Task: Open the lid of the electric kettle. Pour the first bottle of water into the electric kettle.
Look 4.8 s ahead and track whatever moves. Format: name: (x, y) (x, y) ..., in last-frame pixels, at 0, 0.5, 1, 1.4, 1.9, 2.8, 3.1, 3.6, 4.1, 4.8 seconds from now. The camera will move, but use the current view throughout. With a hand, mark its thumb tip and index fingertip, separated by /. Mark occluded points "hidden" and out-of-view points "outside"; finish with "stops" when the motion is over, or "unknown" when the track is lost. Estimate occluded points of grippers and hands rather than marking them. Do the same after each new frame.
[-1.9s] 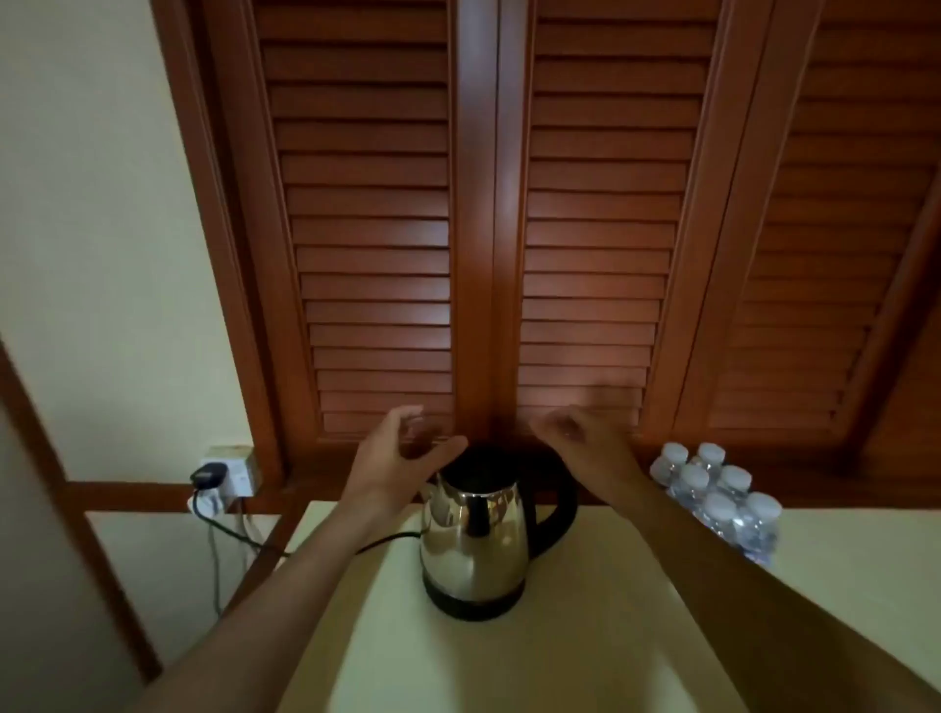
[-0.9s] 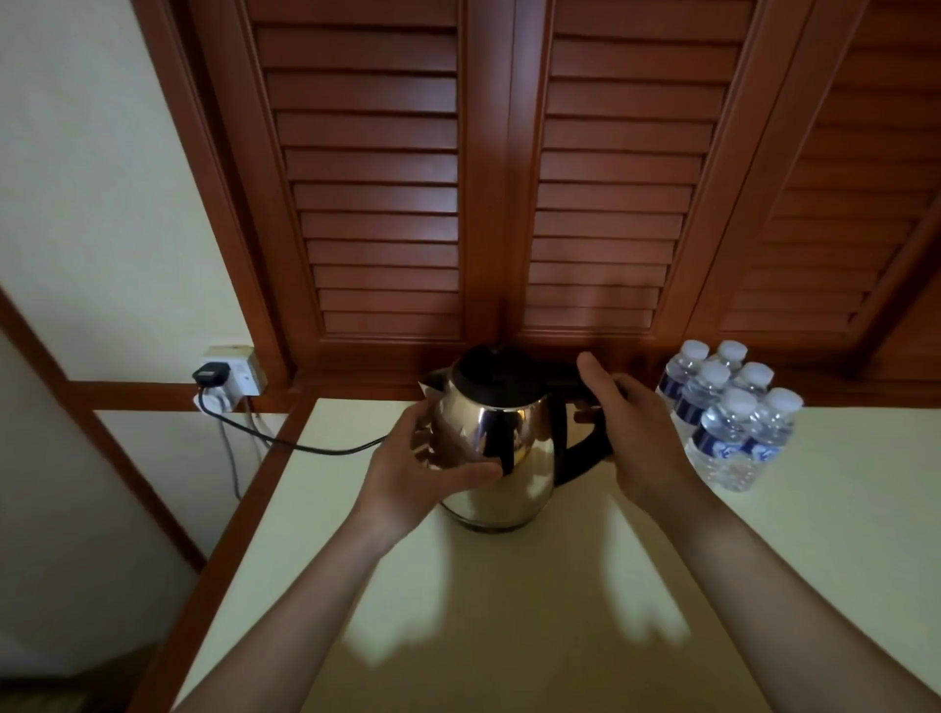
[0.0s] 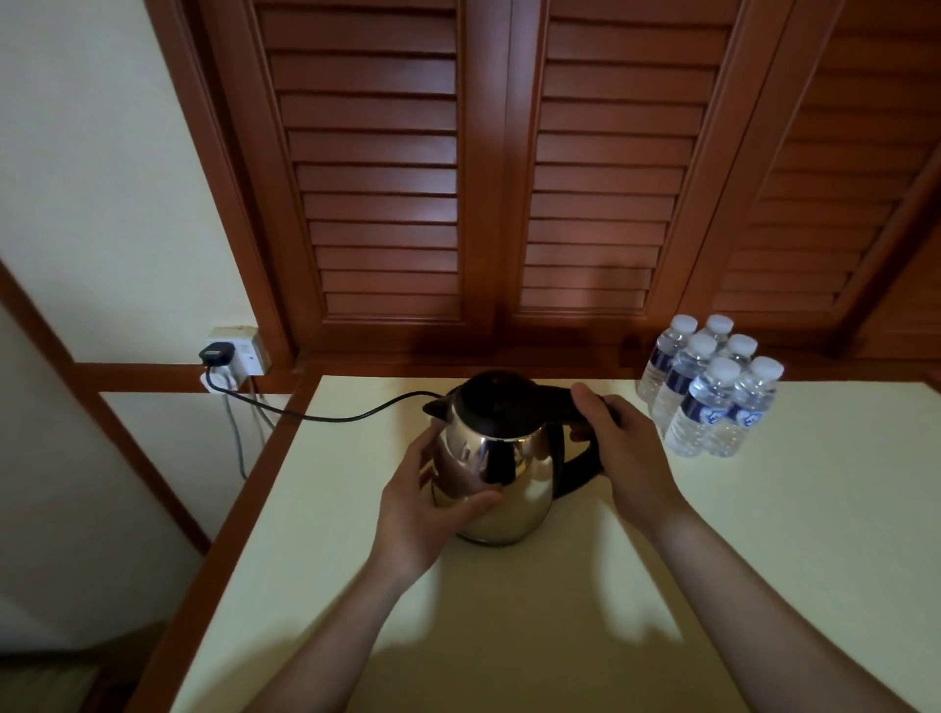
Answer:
small plastic water bottle: (744, 409) (744, 409) (744, 409) (744, 409) (744, 409) (775, 418) (803, 465) (659, 529) (451, 560) (432, 532)
white bottle cap: (766, 368) (766, 368) (766, 368) (766, 368) (766, 368) (798, 383) (833, 417) (698, 480) (449, 518) (441, 480)
left hand: (503, 503)/(448, 419) (489, 498)/(437, 435) (488, 499)/(437, 436) (488, 501)/(440, 434) (560, 545)/(523, 509) (790, 485)/(752, 469) (837, 507)/(768, 465) (696, 568)/(640, 542) (485, 599)/(451, 567) (460, 579)/(430, 537)
right hand: (578, 385)/(570, 413) (500, 371)/(538, 389) (537, 341)/(550, 383) (611, 355)/(571, 373) (656, 408)/(642, 406) (780, 390)/(802, 383) (813, 428)/(829, 411) (675, 482)/(714, 485) (421, 532)/(464, 529) (422, 496)/(424, 466)

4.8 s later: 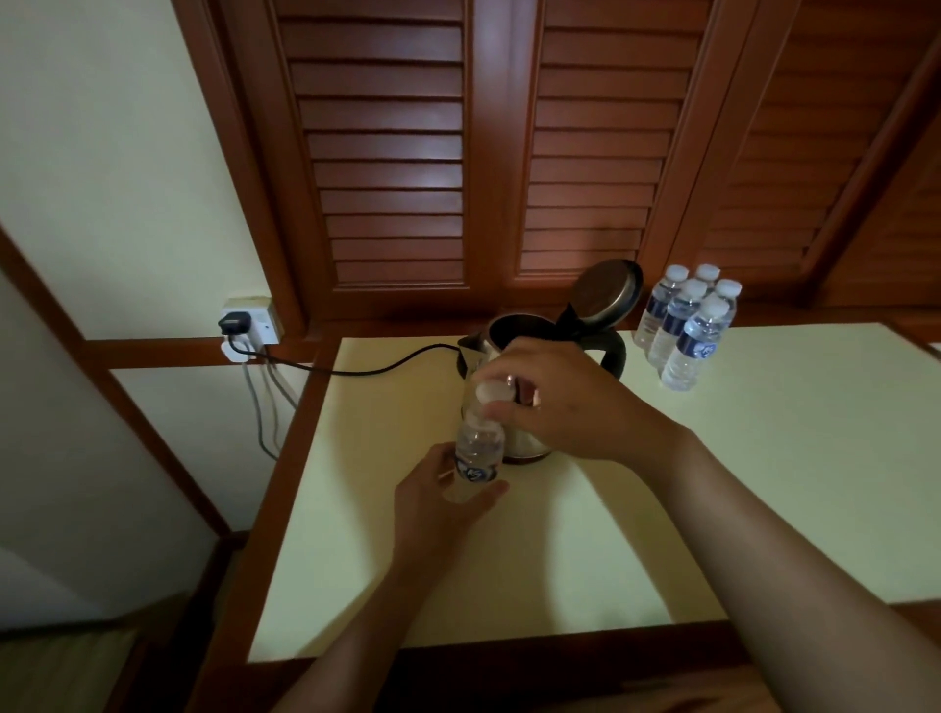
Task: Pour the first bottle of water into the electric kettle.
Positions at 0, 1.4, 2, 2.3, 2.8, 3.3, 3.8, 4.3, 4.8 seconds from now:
small plastic water bottle: (478, 448) (430, 322) (448, 313) (447, 310) (450, 311) (455, 309) (455, 306) (456, 302) (459, 298)
white bottle cap: (494, 393) (583, 485) stops
left hand: (503, 488)/(474, 455) (442, 362)/(415, 319) (422, 337)/(422, 294) (419, 337)/(418, 286) (424, 334)/(419, 283) (427, 333)/(424, 282) (424, 327)/(427, 278) (424, 324)/(430, 279) (420, 311)/(433, 273)
right hand: (479, 406)/(475, 385) (569, 487)/(570, 471) (570, 486)/(571, 470) (569, 486)/(568, 469) (570, 487)/(572, 470) (568, 495)/(575, 472) (569, 494)/(573, 475) (572, 490)/(575, 474) (575, 485)/(572, 471)

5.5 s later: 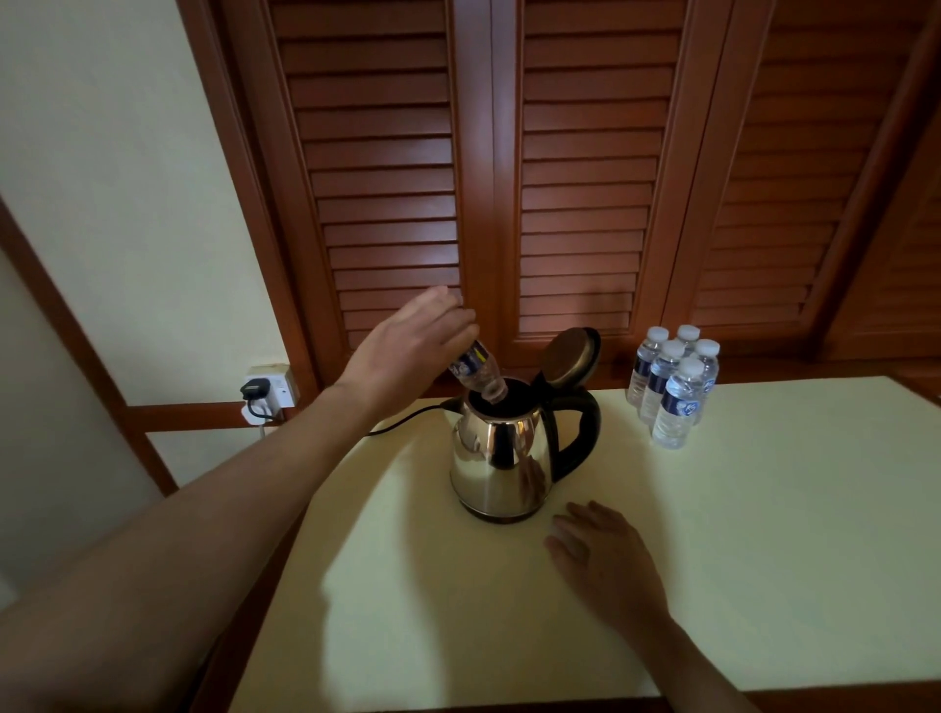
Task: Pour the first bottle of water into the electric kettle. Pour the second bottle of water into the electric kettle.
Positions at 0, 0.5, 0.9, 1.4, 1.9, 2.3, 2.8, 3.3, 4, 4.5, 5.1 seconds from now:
small plastic water bottle: (469, 362) (432, 395) (444, 486) (455, 510) (455, 513) (454, 514) (452, 522) (454, 525) (716, 473) (830, 397) (792, 364)
white bottle cap: (570, 544) (569, 543) (570, 543) (515, 470) (456, 472) (455, 474) (450, 476) (451, 482) (735, 425) (841, 364) (798, 332)
left hand: (437, 347)/(467, 320) (433, 432)/(409, 390) (468, 530)/(439, 496) (480, 552)/(449, 518) (481, 554)/(451, 525) (481, 556)/(451, 528) (482, 560)/(451, 532) (488, 567)/(453, 547) (716, 552)/(681, 483) (804, 499)/(743, 440) (801, 495)/(749, 440)
right hand: (555, 550)/(556, 531) (555, 553)/(558, 533) (553, 542)/(559, 533) (511, 482)/(514, 461) (458, 476)/(436, 455) (447, 486)/(441, 468) (424, 475)/(482, 485) (441, 489)/(492, 509) (689, 505)/(725, 473) (809, 422)/(836, 407) (778, 386)/(796, 382)

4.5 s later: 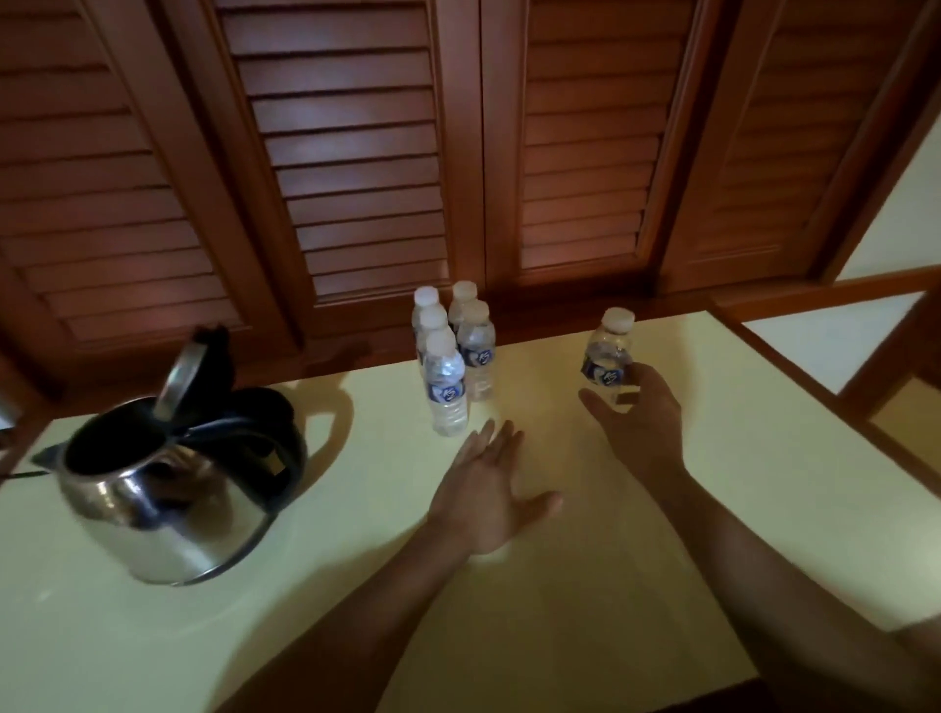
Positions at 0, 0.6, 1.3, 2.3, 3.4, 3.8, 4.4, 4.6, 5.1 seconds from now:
small plastic water bottle: (606, 360) (593, 315) stops
small plastic water bottle: (445, 385) (445, 385) (445, 385) (404, 477) (69, 626) (112, 592) outside outside (30, 416)
white bottle cap: (617, 319) (599, 275) stops
white bottle cap: (440, 341) (440, 341) (440, 341) (389, 434) outside (240, 588) (272, 585) stops
left hand: (562, 492)/(520, 420) (562, 485)/(525, 418) (506, 433)/(467, 433) (435, 507)/(401, 487) (76, 688)/(82, 628) (84, 670)/(69, 614) outside outside outside
right hand: (583, 393)/(617, 369) (578, 341)/(601, 333) (576, 350)/(589, 333) (348, 448)/(419, 429) outside (201, 619)/(232, 585) (247, 607)/(270, 581) stops

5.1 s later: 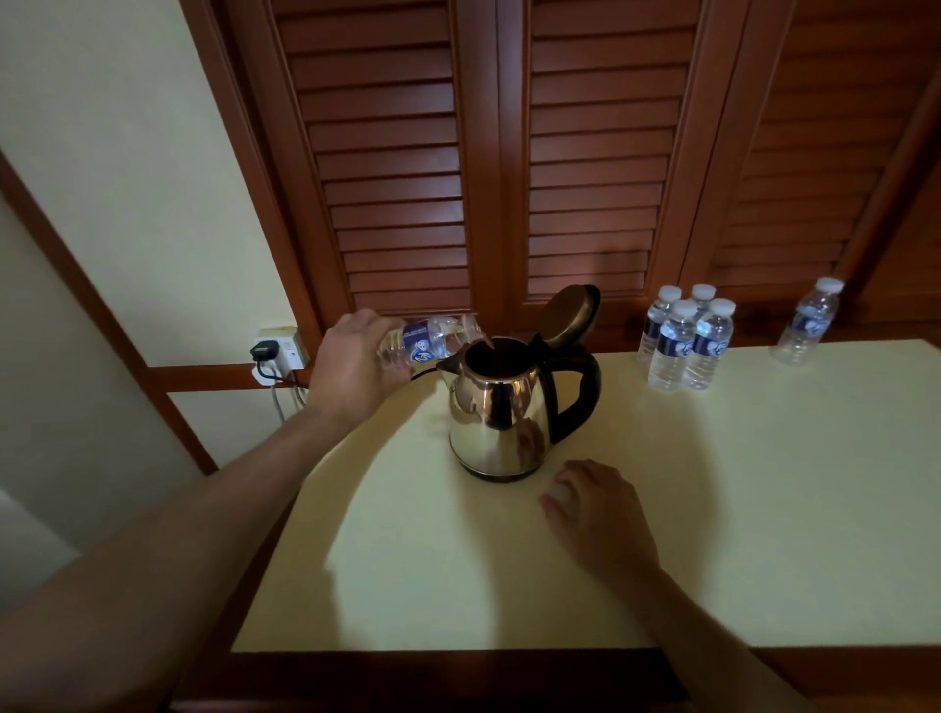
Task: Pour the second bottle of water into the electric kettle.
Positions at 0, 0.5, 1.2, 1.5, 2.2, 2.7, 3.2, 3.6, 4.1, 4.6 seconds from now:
small plastic water bottle: (426, 340) (426, 337) (426, 335) (427, 331) (432, 326) (439, 319) (462, 320) (423, 376) (439, 457) (450, 466)
white bottle cap: (562, 495) (562, 493) (563, 494) (563, 494) (563, 493) (562, 493) (563, 493) (563, 492) (563, 489) (476, 423)
left hand: (406, 371)/(398, 323) (400, 358)/(396, 310) (399, 353)/(397, 308) (398, 345)/(399, 305) (400, 341)/(408, 299) (401, 324)/(417, 282) (427, 307)/(449, 277) (425, 408)/(400, 367) (464, 493)/(441, 467) (472, 505)/(446, 475)
right hand: (548, 502)/(559, 488) (547, 500)/(558, 487) (548, 501)/(559, 489) (548, 502)/(560, 491) (548, 501)/(560, 489) (549, 502)/(559, 488) (549, 502)/(559, 488) (548, 502)/(560, 487) (546, 499)/(561, 489) (464, 434)/(469, 408)

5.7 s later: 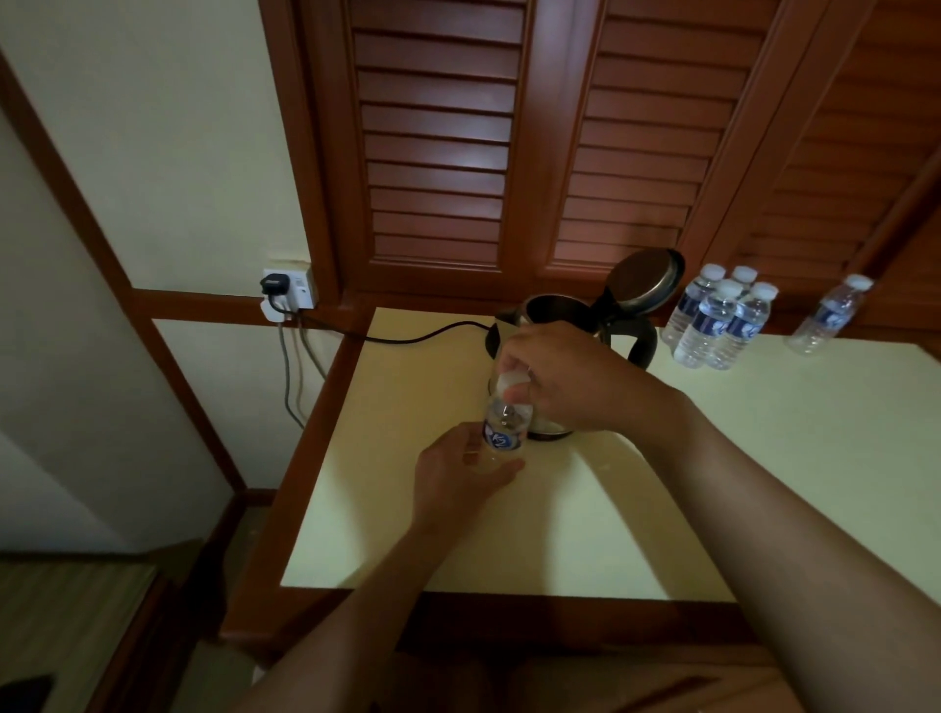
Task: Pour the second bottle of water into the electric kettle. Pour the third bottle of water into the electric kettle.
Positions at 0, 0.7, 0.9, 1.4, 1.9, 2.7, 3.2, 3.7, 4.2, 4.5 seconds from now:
small plastic water bottle: (506, 423) (524, 446) (540, 447) (743, 404) (835, 361) (800, 315) stops
small plastic water bottle: (743, 326) (743, 326) (743, 326) (743, 326) (743, 326) (743, 326) (743, 326) (754, 337) (738, 400) (650, 431)
white bottle cap: (513, 382) (535, 406) (567, 403) (785, 358) (880, 327) (834, 282) stops
left hand: (521, 461)/(493, 435) (534, 486)/(505, 463) (542, 493)/(516, 459) (777, 458)/(742, 423) (794, 435)/(725, 385) (790, 432)/(725, 383) (792, 432)/(724, 383) (789, 431)/(720, 384) (789, 419)/(749, 400) (689, 455)/(643, 435)
right hand: (501, 393)/(499, 372) (505, 399)/(552, 409) (543, 392)/(594, 426) (748, 420)/(785, 392) (839, 375)/(874, 366) (808, 325)/(824, 334) (789, 298)/(793, 291) (778, 311)/(792, 306) (774, 364)/(784, 354) (688, 377)/(714, 382)

